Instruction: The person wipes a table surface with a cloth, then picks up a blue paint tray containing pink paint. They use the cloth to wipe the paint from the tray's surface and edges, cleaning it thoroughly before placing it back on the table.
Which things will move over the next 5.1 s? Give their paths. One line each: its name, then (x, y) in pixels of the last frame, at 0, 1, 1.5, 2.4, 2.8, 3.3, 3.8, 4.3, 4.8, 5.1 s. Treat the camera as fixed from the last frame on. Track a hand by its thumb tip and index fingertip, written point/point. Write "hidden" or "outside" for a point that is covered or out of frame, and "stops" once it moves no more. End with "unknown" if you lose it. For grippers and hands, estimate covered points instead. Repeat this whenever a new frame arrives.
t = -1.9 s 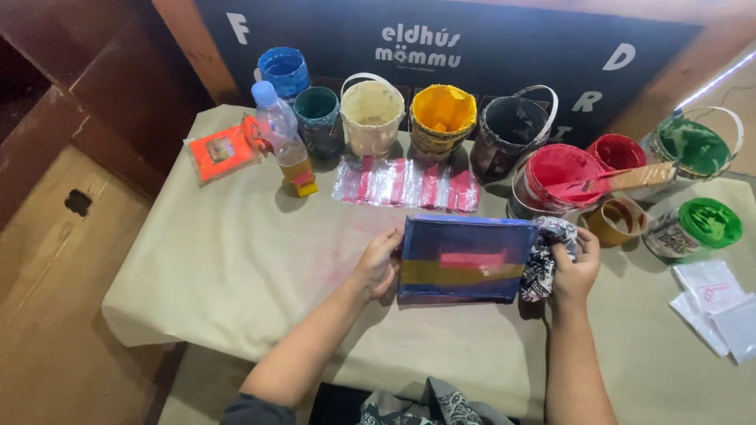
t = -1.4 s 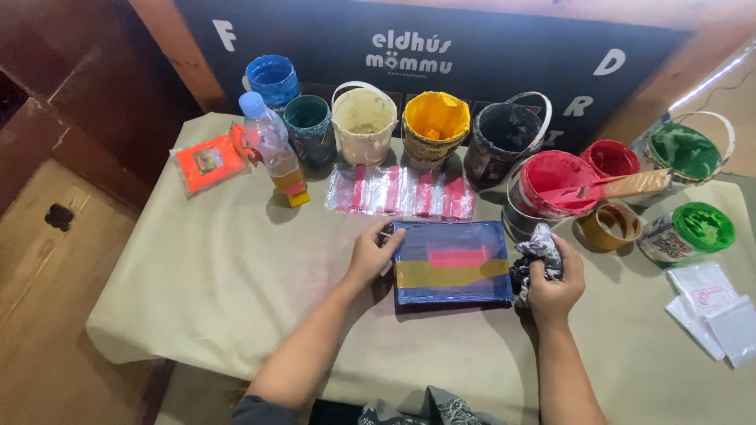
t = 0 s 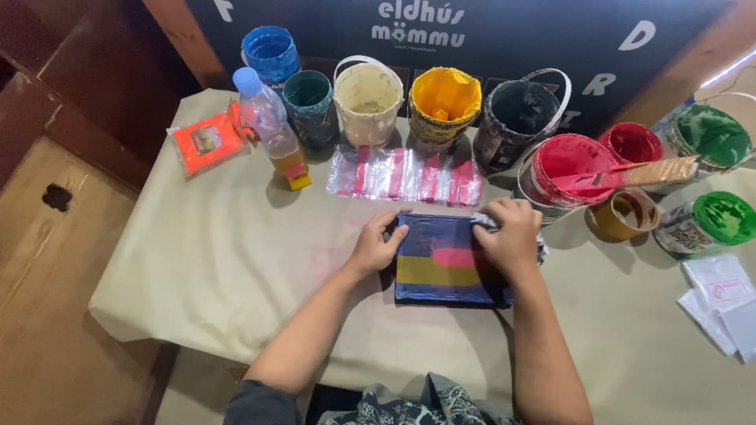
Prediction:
blue rectangular paint tray (screen frame): (452, 260) (459, 261) (448, 255) (428, 237) (429, 235) (430, 234) (429, 232) (434, 232) (428, 233) (427, 235)
black and white patterned cloth: (506, 236) (488, 240) (523, 231) (451, 243) (467, 236) (460, 228) (426, 248) (419, 253) (464, 228) (416, 267)
left hand: (415, 228)/(408, 207) (417, 233)/(414, 210) (402, 224)/(403, 201) (370, 206)/(373, 185) (373, 206)/(373, 186) (371, 208)/(372, 186) (367, 208)/(369, 186) (373, 209)/(375, 189) (368, 207)/(372, 189) (367, 207)/(368, 189)
right hand: (477, 228)/(480, 217) (454, 233)/(452, 216) (494, 220)/(495, 209) (428, 258)/(417, 239) (439, 239)/(442, 215) (443, 243)/(449, 220) (404, 271)/(397, 241) (397, 272)/(393, 243) (451, 236)/(460, 211) (395, 291)/(385, 261)

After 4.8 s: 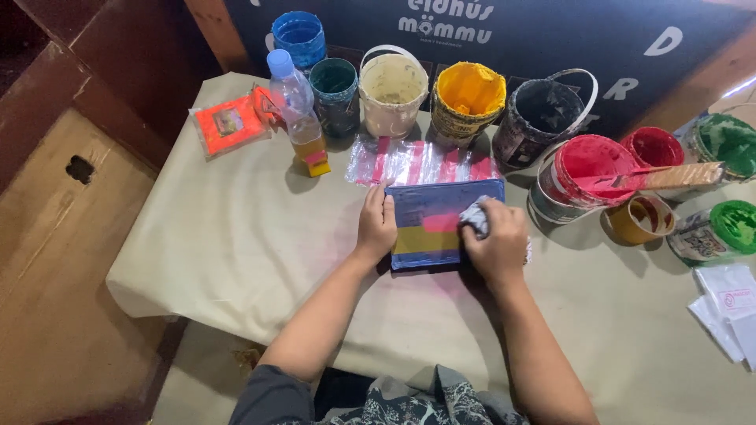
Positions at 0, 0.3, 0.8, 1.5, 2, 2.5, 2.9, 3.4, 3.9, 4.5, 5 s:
black and white patterned cloth: (482, 222) (432, 257) (488, 233) (491, 253) (457, 258) (476, 250) (487, 260) (486, 267) (500, 282) (535, 258) (487, 245)
right hand: (468, 229)/(480, 205) (410, 281)/(403, 250) (487, 244)/(485, 227) (499, 262)/(487, 250) (447, 281)/(428, 267) (485, 239)/(477, 214) (496, 248)/(483, 229) (491, 256)/(479, 246) (502, 271)/(483, 259) (548, 240)/(547, 213) (493, 227)/(492, 204)

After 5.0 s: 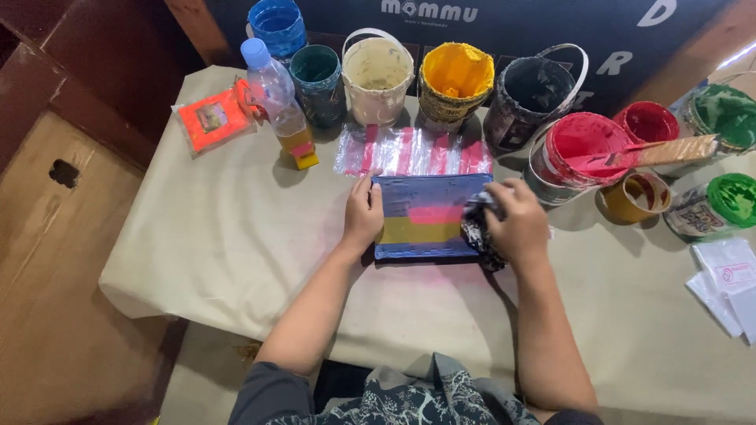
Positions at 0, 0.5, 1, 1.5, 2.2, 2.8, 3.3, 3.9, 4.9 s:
blue rectangular paint tray (screen frame): (433, 217) (434, 218) (435, 218) (437, 218) (437, 218) (440, 222) (446, 225) (449, 223) (453, 225)
black and white patterned cloth: (483, 229) (490, 228) (494, 230) (499, 232) (501, 228) (506, 247) (481, 238) (502, 233) (479, 227)
left hand: (376, 185)/(382, 167) (377, 186)/(381, 169) (379, 185)/(383, 168) (378, 185)/(384, 167) (379, 185)/(384, 167) (380, 188)/(385, 173) (389, 193)/(389, 177) (391, 195)/(391, 179) (392, 196)/(397, 180)
right hand: (489, 211)/(487, 188) (478, 222)/(475, 207) (483, 208)/(483, 202) (477, 210)/(474, 207) (479, 208)/(478, 205) (511, 217)/(512, 208) (453, 229)/(454, 218) (493, 209)/(493, 198) (446, 221)/(444, 210)

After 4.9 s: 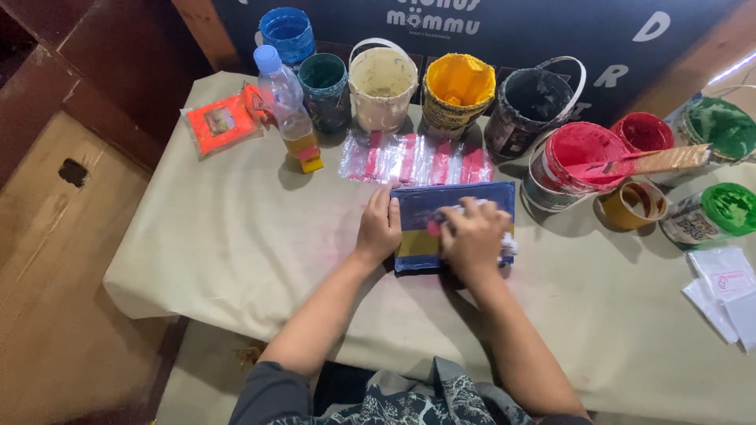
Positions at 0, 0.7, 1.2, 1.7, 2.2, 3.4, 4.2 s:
blue rectangular paint tray (screen frame): (454, 228) (454, 228) (462, 228) (463, 232) (452, 222) (441, 218) (441, 218)
black and white patterned cloth: (480, 231) (485, 232) (475, 230) (481, 230) (498, 224) (474, 236) (493, 240)
left hand: (394, 199)/(399, 184) (395, 200)/(401, 184) (403, 204)/(405, 186) (405, 206)/(409, 187) (394, 196)/(396, 178) (381, 191)/(383, 174) (382, 193)/(384, 176)
right hand: (447, 224)/(445, 214) (458, 218)/(456, 199) (430, 219)/(424, 201) (438, 218)/(433, 199) (471, 213)/(468, 194) (441, 228)/(433, 210) (485, 218)/(484, 204)

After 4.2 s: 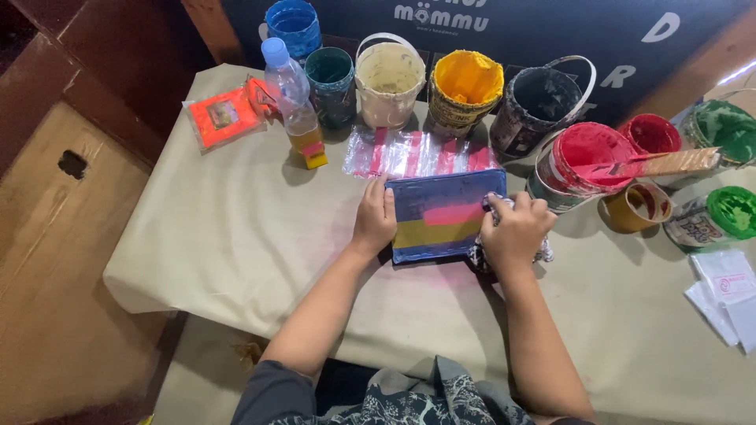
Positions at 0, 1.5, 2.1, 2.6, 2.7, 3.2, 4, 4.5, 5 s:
blue rectangular paint tray (screen frame): (448, 217) (448, 216) (462, 220) (368, 224) (340, 224) (238, 222) (252, 211) stops
black and white patterned cloth: (499, 240) (495, 251) (506, 273) (428, 254) (407, 249) (361, 237) (344, 241) (354, 206) (352, 263)
left hand: (389, 190)/(390, 173) (388, 190)/(390, 174) (402, 206)/(407, 184) (302, 262)/(296, 247) (279, 268)/(272, 257) (243, 279)/(242, 273) (263, 273)/(262, 265) (261, 282)/(261, 271) (275, 277)/(279, 261)
right hand: (491, 218)/(490, 203) (488, 230)/(482, 214) (523, 243)/(533, 207) (432, 230)/(431, 198) (405, 228)/(401, 194) (330, 248)/(322, 234) (306, 263)/(301, 253) (321, 209)/(315, 200) (331, 288)/(311, 273)

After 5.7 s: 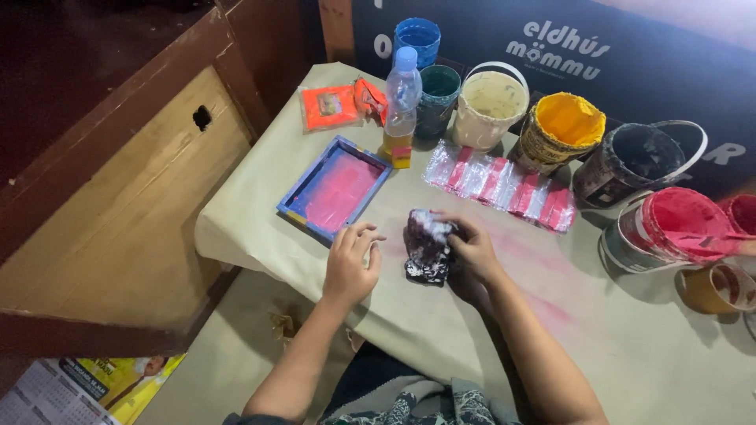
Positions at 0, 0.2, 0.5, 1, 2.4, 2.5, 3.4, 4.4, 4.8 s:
black and white patterned cloth: (428, 247) (422, 254) (423, 252) (401, 224) (419, 216) (431, 218) (534, 258) (547, 280) (494, 253)
left hand: (373, 245)/(383, 241) (387, 245)/(398, 239) (403, 284)/(422, 247) (393, 244)/(398, 220) (419, 233)/(415, 208) (429, 234)/(426, 209) (530, 274)/(536, 248) (535, 285)/(540, 272) (484, 248)/(484, 245)
right hand: (448, 241)/(436, 217) (444, 266)/(415, 258) (431, 275)/(424, 256) (412, 241)/(402, 213) (422, 234)/(420, 204) (431, 235)/(431, 205) (533, 280)/(541, 246) (533, 295)/(547, 269) (484, 266)/(493, 239)

